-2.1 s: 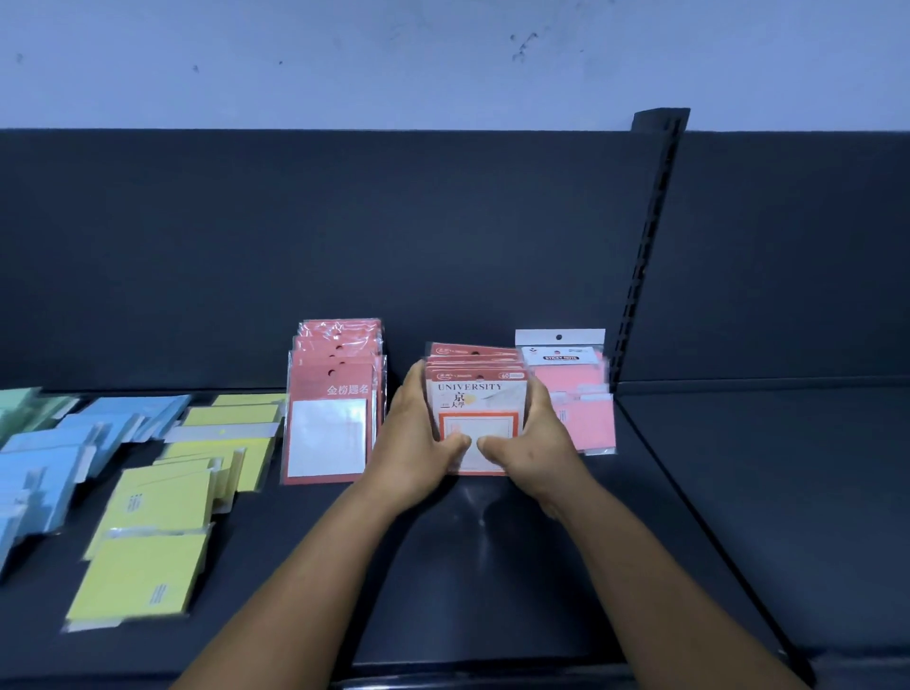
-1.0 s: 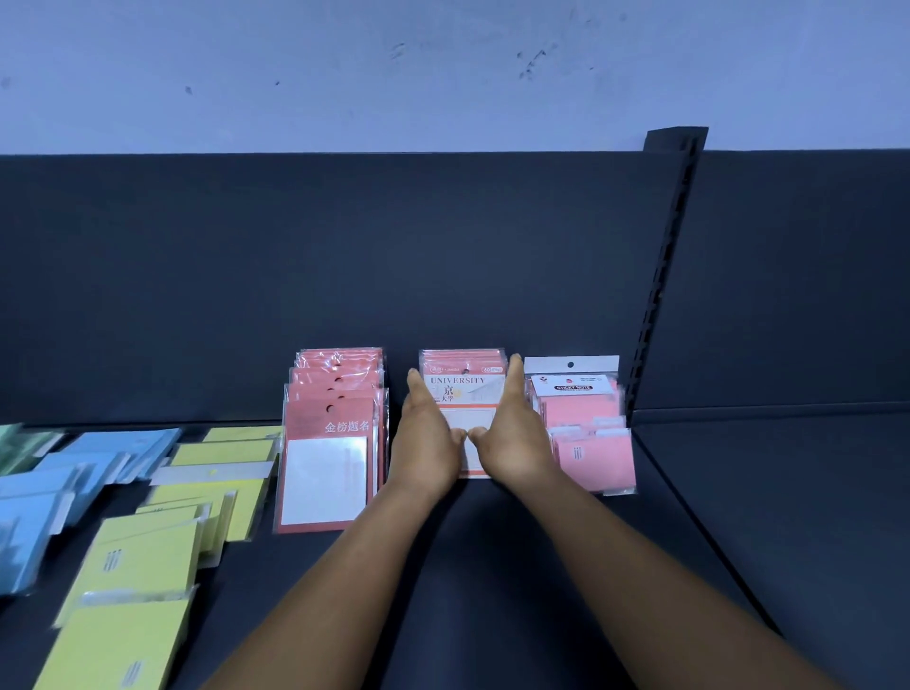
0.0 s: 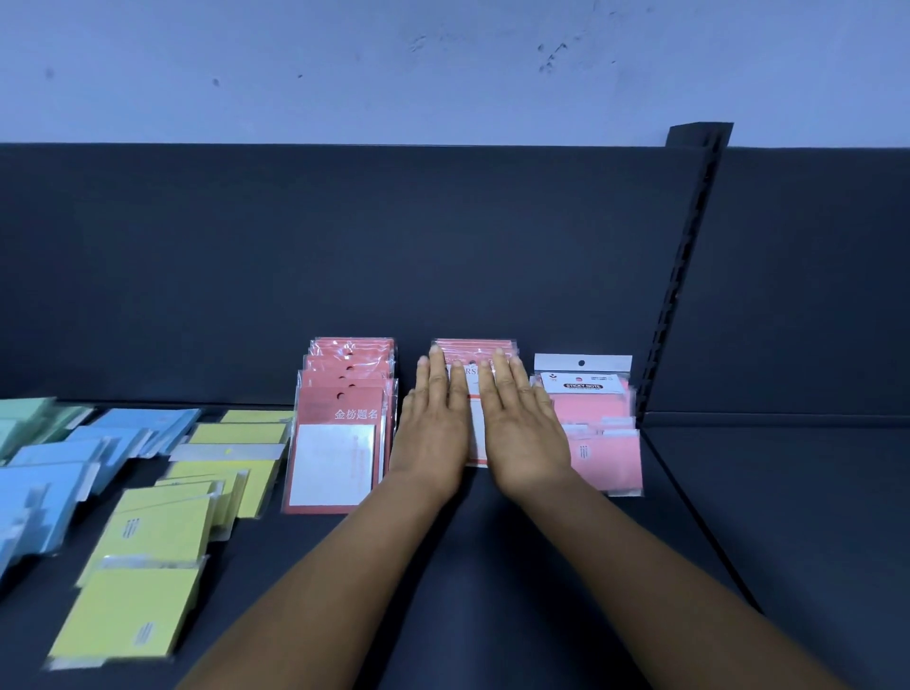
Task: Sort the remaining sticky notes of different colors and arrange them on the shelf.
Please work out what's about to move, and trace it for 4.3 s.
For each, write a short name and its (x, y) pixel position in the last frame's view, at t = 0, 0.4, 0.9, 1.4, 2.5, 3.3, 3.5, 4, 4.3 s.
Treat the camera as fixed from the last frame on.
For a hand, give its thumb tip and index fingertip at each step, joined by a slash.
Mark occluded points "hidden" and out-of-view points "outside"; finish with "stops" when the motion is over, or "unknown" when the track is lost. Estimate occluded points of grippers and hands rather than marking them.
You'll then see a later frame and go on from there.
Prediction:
stack of red note packs: (341, 428) (341, 428) (334, 414) (340, 399) (354, 402) stops
left hand: (468, 430)/(447, 351) (416, 433)/(387, 342) (326, 443)/(293, 360) (342, 427)/(316, 378) (350, 435)/(330, 380) (332, 437)/(331, 343) (332, 440)/(331, 343) (283, 466)/(261, 360) (168, 567)/(180, 444)
right hand: (502, 426)/(490, 349) (428, 442)/(452, 348) (353, 453)/(400, 371) (345, 436)/(408, 346) (359, 441)/(408, 358) (378, 418)/(370, 343) (378, 415)/(371, 342) (283, 451)/(296, 350) (157, 539)/(204, 434)

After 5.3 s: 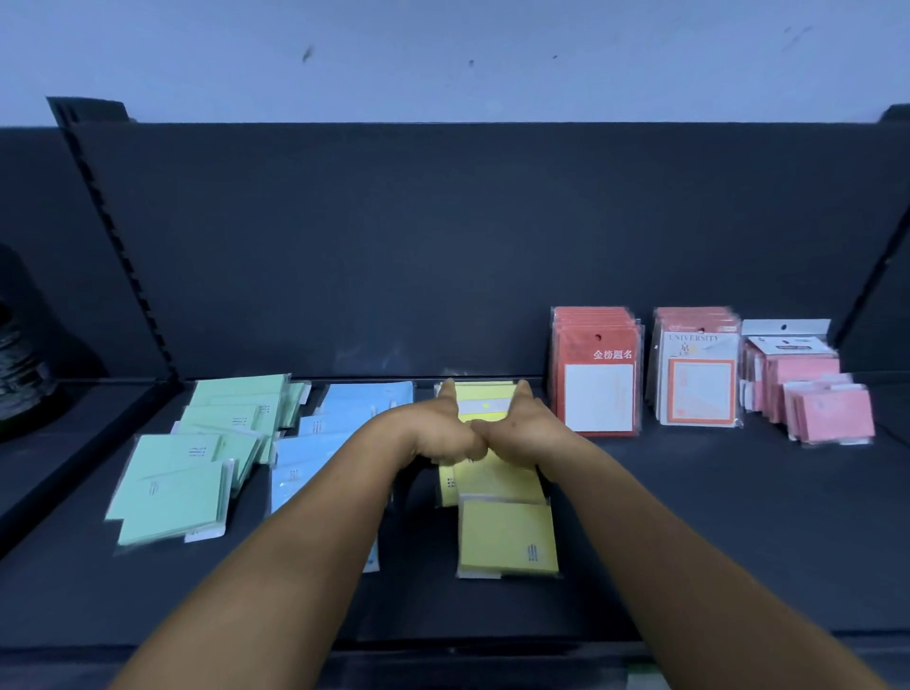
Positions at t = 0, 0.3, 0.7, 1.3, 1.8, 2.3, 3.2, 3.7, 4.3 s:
stack of wide yellow sticky notes: (483, 403) (484, 401) (483, 394) (479, 384) (485, 407) (482, 402) (472, 396) (478, 395) (486, 406)
small yellow sticky note pack: hidden hidden hidden hidden (489, 436) (491, 427) (483, 426) (487, 429) (568, 450)
left hand: (476, 450)/(445, 377) (490, 458)/(435, 375) (491, 457)/(444, 363) (498, 440)/(414, 335) (460, 432)/(424, 357) (465, 428)/(436, 393) (433, 425)/(441, 395) (437, 423)/(447, 382) (439, 422)/(448, 386)
right hand: (468, 421)/(524, 374) (465, 424)/(528, 381) (459, 430)/(525, 375) (475, 418)/(530, 330) (507, 433)/(532, 360) (496, 424)/(512, 393) (507, 438)/(493, 387) (499, 433)/(495, 389) (587, 432)/(572, 432)

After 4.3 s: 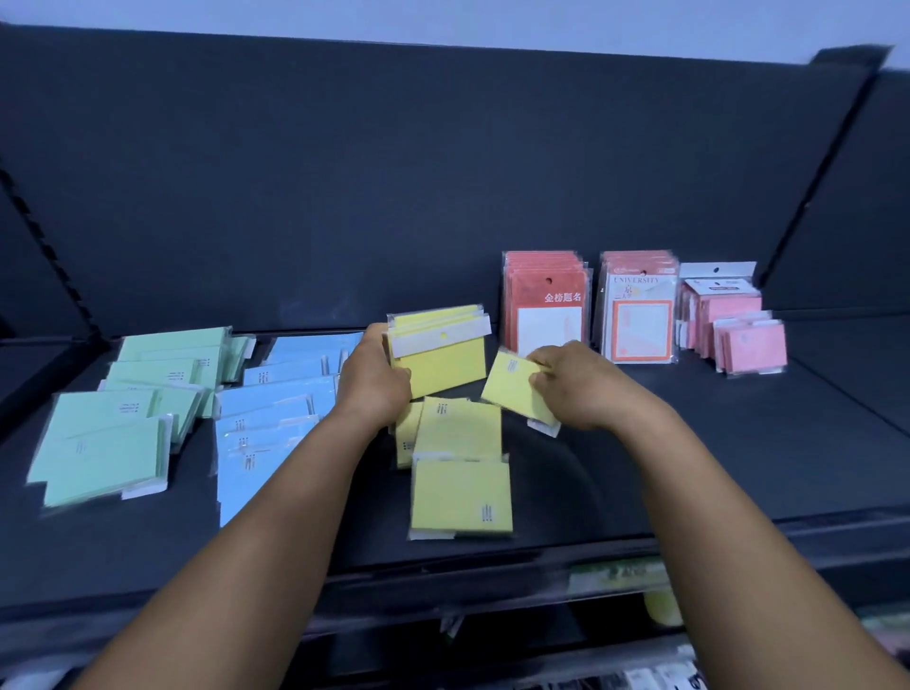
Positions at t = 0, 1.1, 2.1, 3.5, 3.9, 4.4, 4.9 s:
small yellow sticky note pack: (519, 387) (553, 439) hidden (485, 432) (466, 512) (478, 462) (447, 402)
bunch of yellow sticky note packs: (454, 428) (440, 438) (431, 369) (436, 376) (438, 379) (439, 377) (436, 363)
small bunch of yellow sticky note packs: (462, 497) (462, 497) (462, 497) (462, 497) (462, 497) (457, 447) (446, 389)
left hand: (393, 368)/(401, 333) (387, 371)/(394, 339) (442, 383)/(418, 339) (429, 375)/(409, 336) (429, 374)/(405, 335) (423, 377)/(409, 344) (434, 407)/(416, 339)
right hand: (537, 370)/(523, 372) (445, 453)/(432, 399) (443, 372)/(417, 314) (474, 420)/(461, 404) (452, 513)/(455, 461) (460, 466)/(460, 428) (449, 413)/(494, 312)

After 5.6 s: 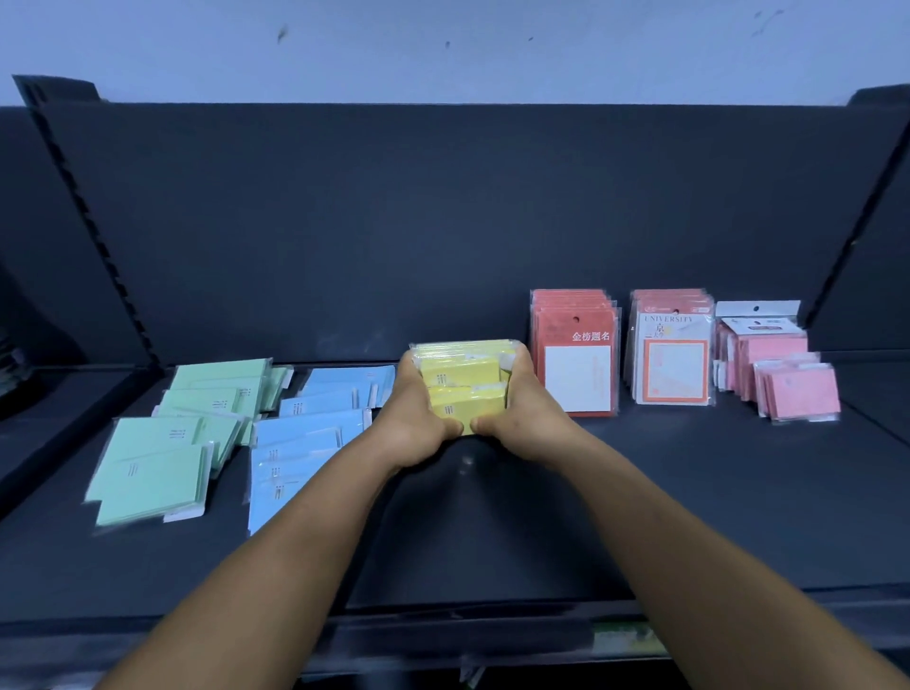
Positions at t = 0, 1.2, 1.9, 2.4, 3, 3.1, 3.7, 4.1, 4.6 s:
small yellow sticky note pack: (468, 410) hidden hidden (460, 393) stops
stack of wide blue sticky notes: (333, 400) (333, 400) (333, 400) (333, 400) (338, 386) (341, 385) (327, 379) (319, 392) (322, 407)
left hand: (460, 425)/(432, 358) (458, 398)/(438, 327) (424, 403)/(391, 333) (333, 409)/(310, 376) (350, 411)/(324, 370) (351, 411)/(319, 360) (347, 423)/(294, 335) (336, 417)/(297, 341) (321, 397)/(303, 363)
right hand: (475, 425)/(495, 353) (481, 391)/(476, 330) (438, 401)/(439, 323) (325, 416)/(375, 367) (352, 382)/(397, 362) (351, 385)/(391, 367) (347, 415)/(364, 378) (358, 454)/(367, 370) (372, 410)/(370, 398)

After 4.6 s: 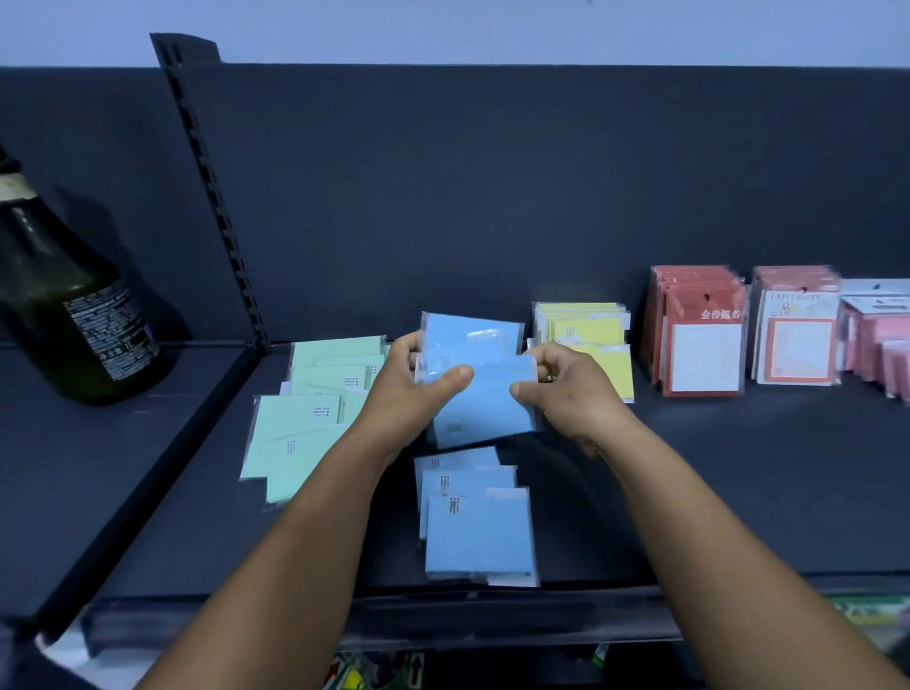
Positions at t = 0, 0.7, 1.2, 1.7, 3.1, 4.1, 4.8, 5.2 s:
stack of wide blue sticky notes: (475, 384) (478, 373) (473, 372) (467, 370) (467, 336) stops
wide blue sticky note pack: (472, 336) (540, 280) (478, 340) (466, 334) hidden hidden hidden hidden
bunch of small blue sticky note packs: (478, 522) (478, 522) (478, 522) (478, 522) (478, 522) (477, 376) stops
left hand: (467, 374)/(438, 339) (450, 402)/(442, 348) (456, 397)/(408, 328) (460, 393)/(417, 326) (492, 486)/(457, 447) (468, 384)/(434, 343) (470, 380)/(447, 318) (460, 369)/(433, 300)
right hand: (514, 388)/(515, 375) (581, 296)/(583, 284) (514, 315)/(489, 342) (480, 389)/(516, 323) (466, 464)/(466, 409) (487, 380)/(504, 333) (486, 378)/(483, 317) (466, 371)/(480, 304)

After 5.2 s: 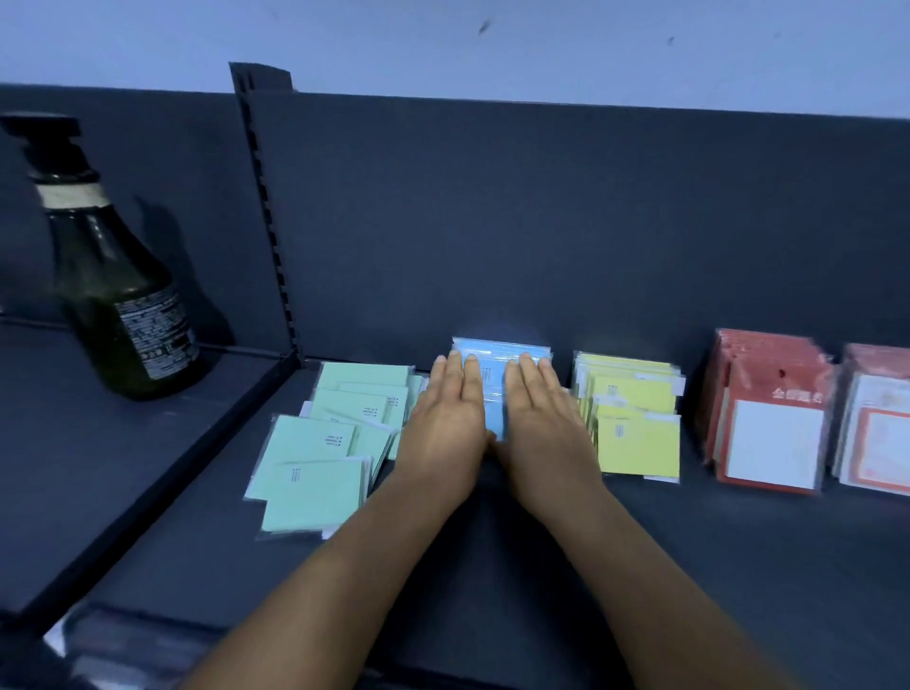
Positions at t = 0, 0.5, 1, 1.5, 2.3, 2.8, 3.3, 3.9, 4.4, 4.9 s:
stack of wide green sticky notes: (361, 396) (361, 396) (355, 390) (365, 386) (350, 396) (354, 388) (365, 368) (345, 365) (325, 372) (325, 372)
bunch of small green sticky note packs: (311, 479) (311, 479) (311, 479) (311, 479) (311, 479) (311, 479) (311, 479) (311, 479) (292, 513) (294, 464)
left hand: (483, 416)/(465, 339) (336, 446)/(305, 372) (345, 400)/(328, 359) (349, 413)/(316, 353) (338, 405)/(329, 356) (348, 410)/(311, 342) (358, 383)/(344, 357) (348, 396)/(337, 395) (293, 551)/(325, 410) (314, 484)/(309, 353)
right hand: (490, 419)/(513, 349) (321, 463)/(358, 399) (351, 397)/(425, 375) (360, 415)/(392, 387) (363, 418)/(391, 367) (361, 416)/(421, 352) (381, 384)/(417, 358) (370, 387)/(412, 378) (294, 547)/(362, 427) (309, 491)/(355, 389)

